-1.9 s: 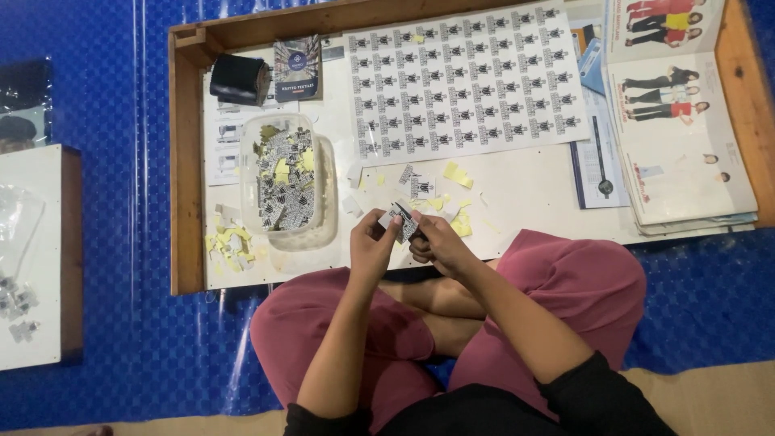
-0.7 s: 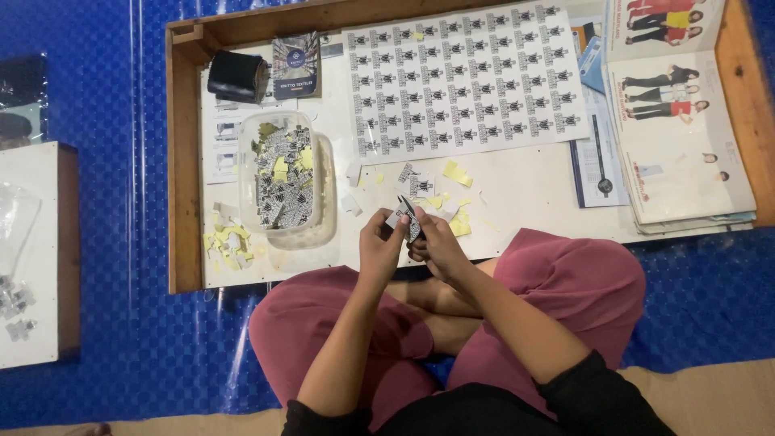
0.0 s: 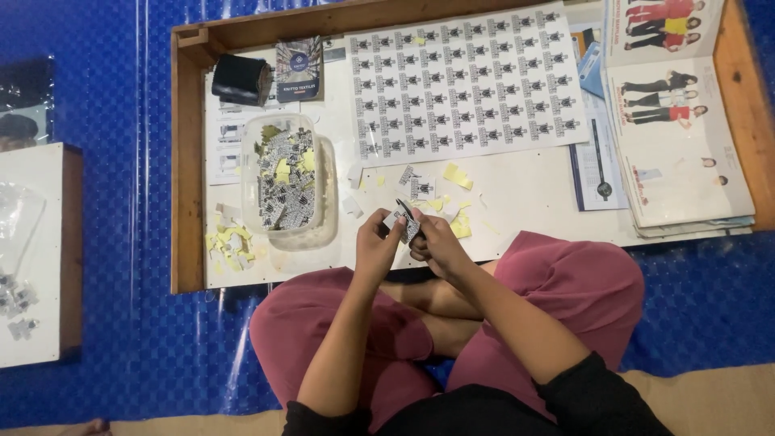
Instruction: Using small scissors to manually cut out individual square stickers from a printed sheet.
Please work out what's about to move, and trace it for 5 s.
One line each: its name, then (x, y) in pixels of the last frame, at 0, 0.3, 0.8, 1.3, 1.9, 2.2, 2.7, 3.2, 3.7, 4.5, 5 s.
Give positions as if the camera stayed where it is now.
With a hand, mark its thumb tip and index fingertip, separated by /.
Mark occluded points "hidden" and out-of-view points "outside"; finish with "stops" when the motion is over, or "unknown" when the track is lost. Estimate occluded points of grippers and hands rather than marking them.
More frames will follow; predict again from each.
small black scissors: (409, 214) (424, 209) (423, 205) (427, 207) (438, 205) (439, 206) (415, 221) stops
small black-and-white printed sticker piece: (402, 222) (397, 221) (396, 216) (396, 212) (406, 220) (401, 217) (383, 214) (390, 216) stops
right hand: (415, 208)/(418, 232) (428, 195)/(422, 220) (410, 216)/(412, 219) (413, 214)/(417, 221) (422, 208)/(420, 209) (421, 209)/(423, 214) (418, 209)/(418, 239) (415, 210)/(423, 240) stops

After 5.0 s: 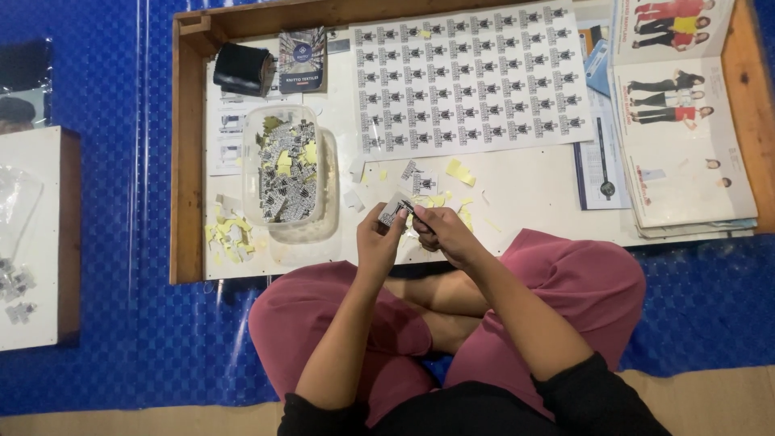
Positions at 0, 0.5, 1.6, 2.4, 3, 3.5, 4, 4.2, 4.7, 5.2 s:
small black scissors: (418, 217) (417, 216) (414, 214) (416, 208) (414, 212) (412, 209) (412, 209) (417, 205) (426, 192) (439, 188)
small black-and-white printed sticker piece: (396, 211) (398, 213) (399, 217) (421, 221) (421, 223) (418, 223) (419, 225) (414, 221) (406, 215) (406, 204)
right hand: (418, 202)/(428, 231) (418, 203)/(429, 230) (416, 205)/(428, 231) (428, 203)/(422, 229) (428, 209)/(413, 231) (419, 211)/(416, 229) (419, 207)/(415, 226) (424, 198)/(421, 221) (413, 203)/(414, 202) (423, 194)/(424, 195)

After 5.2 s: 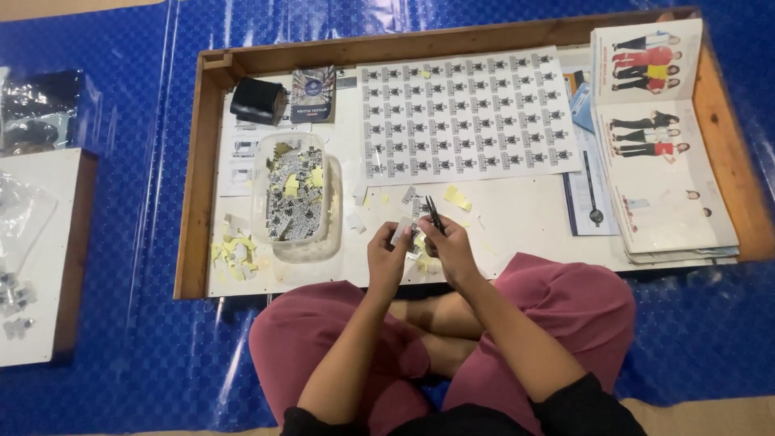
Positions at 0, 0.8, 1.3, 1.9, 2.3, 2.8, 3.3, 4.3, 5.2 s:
small black scissors: (435, 217) (414, 237) (412, 234) (412, 236) (409, 238) (411, 236) (415, 229) (412, 240) (410, 244)
small black-and-white printed sticker piece: (404, 231) (392, 237) (395, 238) (394, 238) (391, 239) (391, 236) (397, 230) (394, 236) (395, 238)
left hand: (408, 229)/(410, 233) (403, 230)/(401, 232) (407, 232)/(405, 233) (407, 234)/(403, 236) (404, 236)/(401, 241) (406, 236)/(399, 240) (407, 228)/(405, 238) (403, 242)/(394, 249) (403, 247)/(382, 258)
right hand: (421, 222)/(421, 224) (416, 226)/(413, 249) (418, 225)/(416, 246) (416, 226)/(419, 249) (413, 229)/(421, 251) (414, 227)/(427, 249) (423, 222)/(422, 245) (414, 230)/(426, 252) (413, 237)/(429, 256)

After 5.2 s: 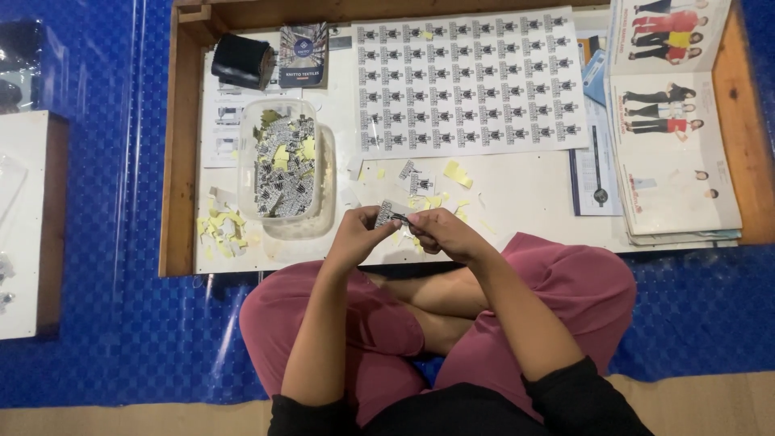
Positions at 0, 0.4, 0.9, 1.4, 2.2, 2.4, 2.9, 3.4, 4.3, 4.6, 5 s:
left hand: (400, 225)/(377, 236) (407, 221)/(399, 224) (398, 217)/(389, 225) (397, 216)/(391, 225) (397, 211)/(391, 221) (397, 209)/(391, 217) (399, 211)/(396, 209) (396, 210)/(392, 221) (397, 209)/(394, 219) (400, 212)/(396, 221) (406, 213)/(405, 219)

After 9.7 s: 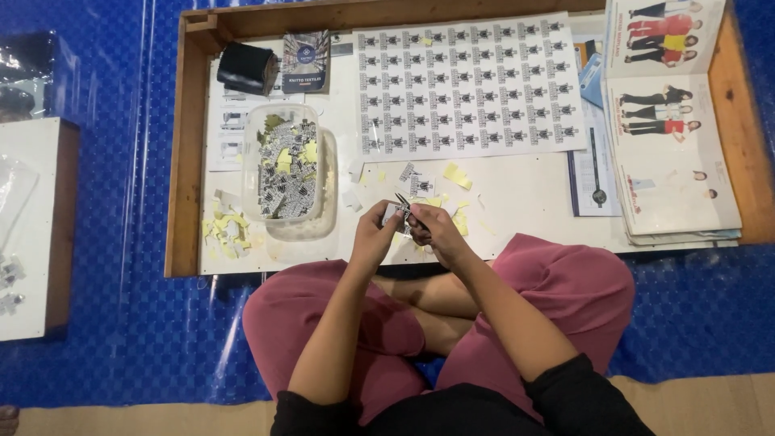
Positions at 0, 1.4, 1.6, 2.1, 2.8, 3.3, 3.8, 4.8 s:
small black scissors: (409, 210) (411, 209) (411, 209) (411, 208) (412, 204) (422, 196) (443, 191) (434, 199)
small black-and-white printed sticker piece: (398, 217) (409, 221) (409, 221) (410, 221) (410, 219) (413, 219) (420, 205) (412, 199)
left hand: (401, 214)/(404, 209) (406, 210)/(410, 217) (406, 210)/(410, 217) (406, 210)/(411, 215) (405, 208)/(411, 215) (409, 209)/(409, 216) (379, 201)/(382, 199) (392, 203)/(382, 195)
right hand: (415, 204)/(414, 224) (418, 205)/(414, 224) (418, 205)/(414, 224) (417, 206)/(414, 223) (418, 205)/(409, 216) (427, 192)/(417, 213) (431, 195)/(431, 195) (421, 206)/(421, 205)

